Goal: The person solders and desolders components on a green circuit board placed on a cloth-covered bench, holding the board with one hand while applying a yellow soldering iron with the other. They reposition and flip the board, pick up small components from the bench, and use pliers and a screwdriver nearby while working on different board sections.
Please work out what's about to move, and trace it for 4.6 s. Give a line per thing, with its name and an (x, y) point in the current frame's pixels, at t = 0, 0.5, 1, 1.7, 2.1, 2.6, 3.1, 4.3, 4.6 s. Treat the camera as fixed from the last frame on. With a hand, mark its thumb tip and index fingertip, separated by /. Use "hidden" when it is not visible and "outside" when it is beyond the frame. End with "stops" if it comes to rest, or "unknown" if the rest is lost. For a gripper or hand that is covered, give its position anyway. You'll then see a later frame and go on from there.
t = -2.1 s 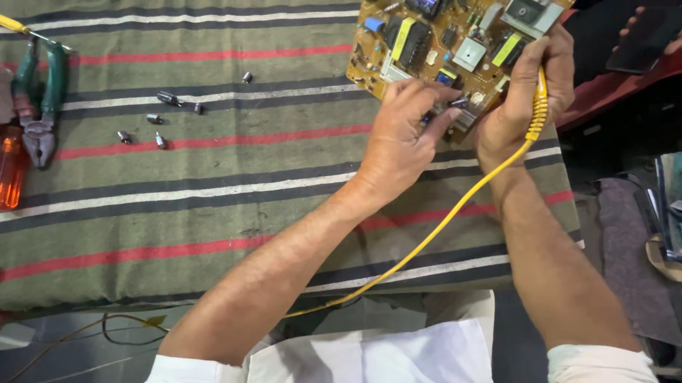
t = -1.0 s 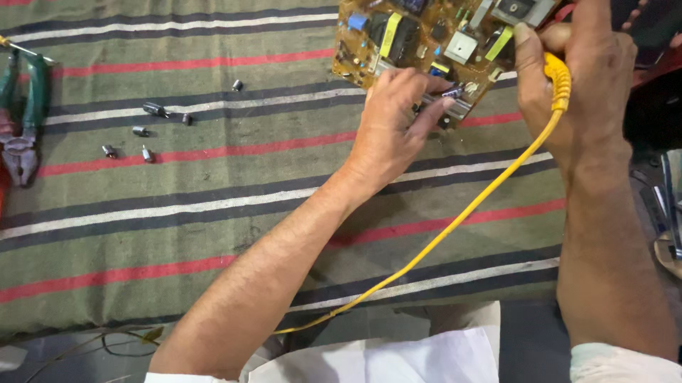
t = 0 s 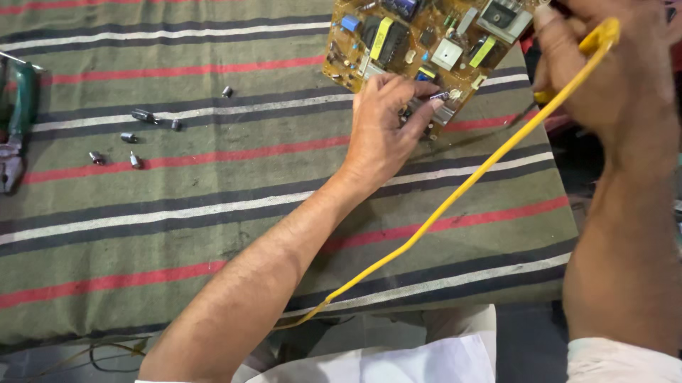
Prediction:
yellow soldering iron: (570, 72) (580, 20) (561, 17) stops
left hand: (438, 106)/(435, 90) (445, 106)/(437, 92) (452, 109)/(441, 94) (449, 108)/(439, 95) (452, 107)/(438, 94) stops
right hand: (536, 14)/(539, 25) (540, 8)/(543, 22) (544, 21)/(545, 34) (542, 30)/(544, 42) (540, 31)/(539, 42) (543, 30)/(542, 40) (545, 31)/(541, 39) (550, 37)/(543, 42) (552, 33)/(546, 38)

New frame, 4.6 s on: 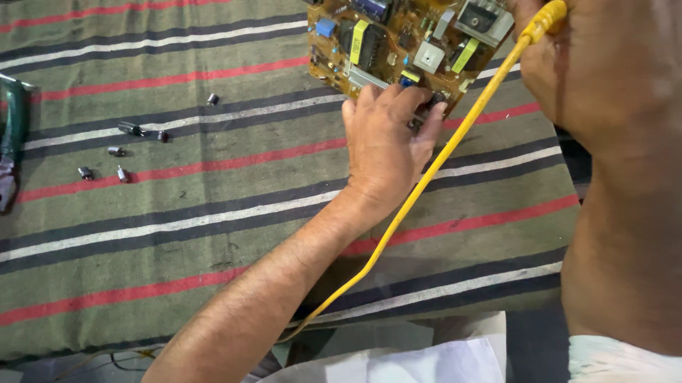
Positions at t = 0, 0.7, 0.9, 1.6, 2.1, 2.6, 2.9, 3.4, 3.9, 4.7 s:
circuit board, green and brown: (411, 45) (410, 44) (410, 41) (408, 25) (391, 23) (231, 53) (238, 52) (237, 51) (242, 50) (242, 21)
yellow soldering iron: (550, 16) (548, 17) (552, 12) (536, 13) (522, 6) (340, 10) outside outside (346, 2) (323, 12)
left hand: (441, 109)/(429, 100) (443, 111)/(432, 98) (443, 110)/(432, 93) (442, 109)/(435, 94) (422, 126)/(422, 89) (312, 142)/(296, 107) (315, 137)/(299, 103) (310, 124)/(300, 105) (315, 128)/(299, 118) (258, 117)/(230, 81)
right hand: (539, 30)/(532, 36) (532, 19)/(531, 22) (529, 7)/(533, 6) outside outside (318, 8)/outside (328, 6)/outside (321, 2)/outside (324, 5)/outside outside

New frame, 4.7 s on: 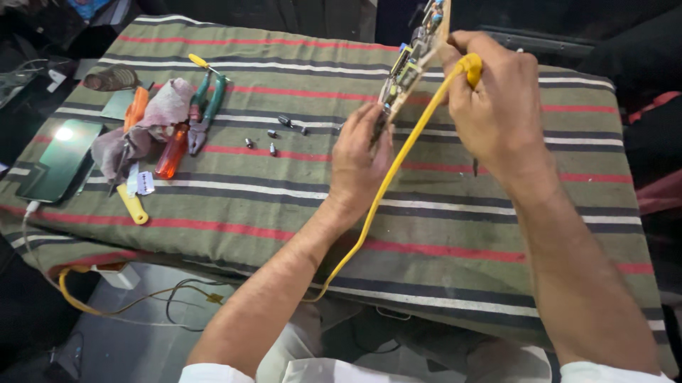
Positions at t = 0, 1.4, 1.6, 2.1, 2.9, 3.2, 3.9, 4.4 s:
circuit board, green and brown: (410, 66) (392, 133) (394, 134) (394, 135) (397, 137) (398, 138) (400, 138) (385, 141)
yellow soldering iron: (472, 69) (368, 105) (363, 108) (362, 111) (371, 108) (370, 112) (371, 113) (381, 106)
left hand: (387, 130)/(379, 102) (354, 149)/(357, 142) (358, 150)/(361, 147) (358, 152)/(360, 150) (356, 154)/(357, 153) (355, 157)/(354, 161) (358, 156)/(345, 158) (215, 128)/(215, 125)
right hand: (445, 53)/(445, 45) (362, 137)/(359, 127) (356, 142)/(355, 131) (356, 144)/(357, 135) (365, 131)/(358, 117) (364, 136)/(356, 123) (367, 136)/(361, 109) (376, 115)/(378, 91)

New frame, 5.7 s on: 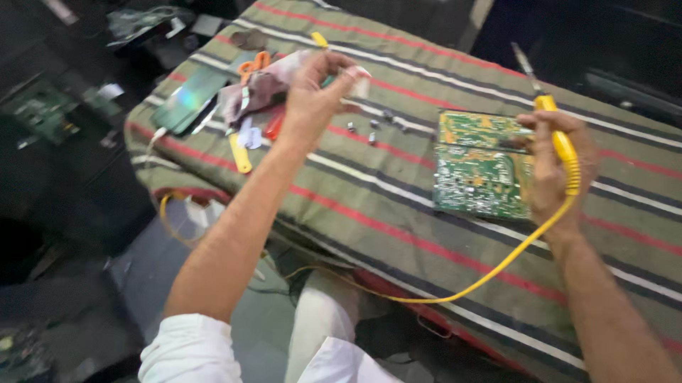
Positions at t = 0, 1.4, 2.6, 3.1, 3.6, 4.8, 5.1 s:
yellow soldering iron: (554, 122) (502, 140) (562, 202) (554, 203) (553, 205) (550, 209) (547, 208)
small red and white solder wire reel: (357, 80) (448, 146) (425, 142) stops
left hand: (355, 68)/(352, 63) (467, 157)/(463, 158) (430, 160)/(425, 154) stops
right hand: (541, 123)/(534, 119) (476, 153)/(486, 153) (584, 201)/(565, 202) (568, 199)/(551, 199) (568, 200)/(553, 201) (563, 205)/(549, 205) (558, 207)/(545, 206)

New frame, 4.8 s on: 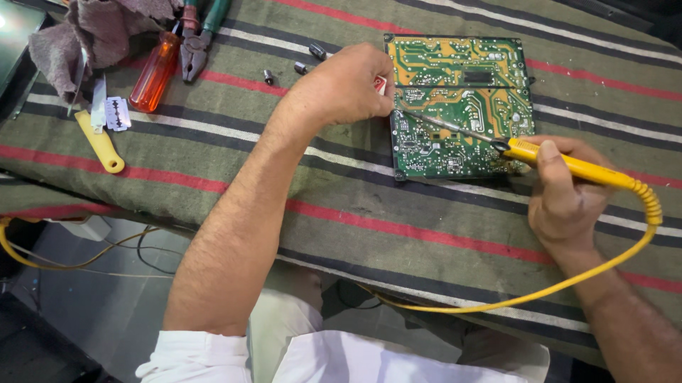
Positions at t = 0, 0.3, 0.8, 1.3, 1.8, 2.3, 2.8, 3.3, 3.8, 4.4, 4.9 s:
yellow soldering iron: (535, 154) (533, 154) (542, 150) (539, 151) (538, 152) (536, 152) (535, 150) (544, 148) (537, 149) (549, 145) (566, 144)
left hand: (385, 103)/(382, 96) (383, 105)/(381, 97) (383, 101)/(378, 93) (389, 107)/(386, 98) (389, 108)/(385, 97) (390, 106)/(385, 98) (390, 108)/(384, 97) (389, 104)/(384, 94) (389, 102)/(384, 93) (387, 100)/(380, 92) (388, 88)/(379, 84)
right hand: (552, 149)/(532, 149) (548, 152)/(529, 151) (562, 147)/(542, 147) (559, 145)/(540, 146) (560, 146)/(543, 148) (556, 147)/(536, 151) (553, 145)/(538, 149) (566, 146)/(550, 146) (556, 144)/(542, 147) (571, 142)/(554, 143) (588, 142)/(570, 143)

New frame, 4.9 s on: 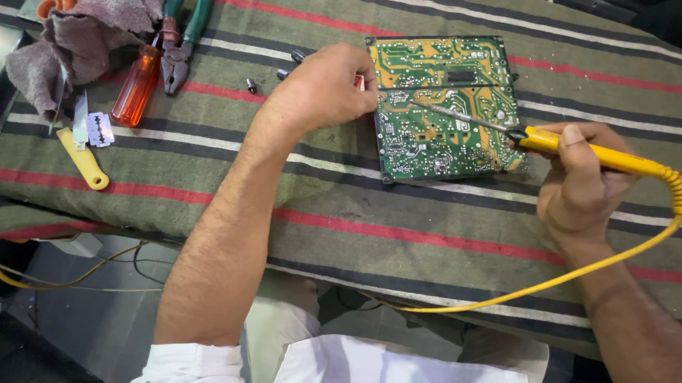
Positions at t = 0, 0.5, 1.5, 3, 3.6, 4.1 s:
yellow soldering iron: (552, 143) (573, 141) (605, 123) (598, 124) (600, 124) (571, 127)
small red and white solder wire reel: (359, 82) (336, 66) (330, 63) stops
left hand: (373, 93)/(364, 89) (342, 70)/(339, 65) (338, 67)/(335, 62) stops
right hand: (573, 140)/(556, 141) (599, 139)/(587, 137) (634, 115)/(619, 117) (623, 114)/(602, 117) (628, 113)/(608, 121) (598, 115)/(579, 115)

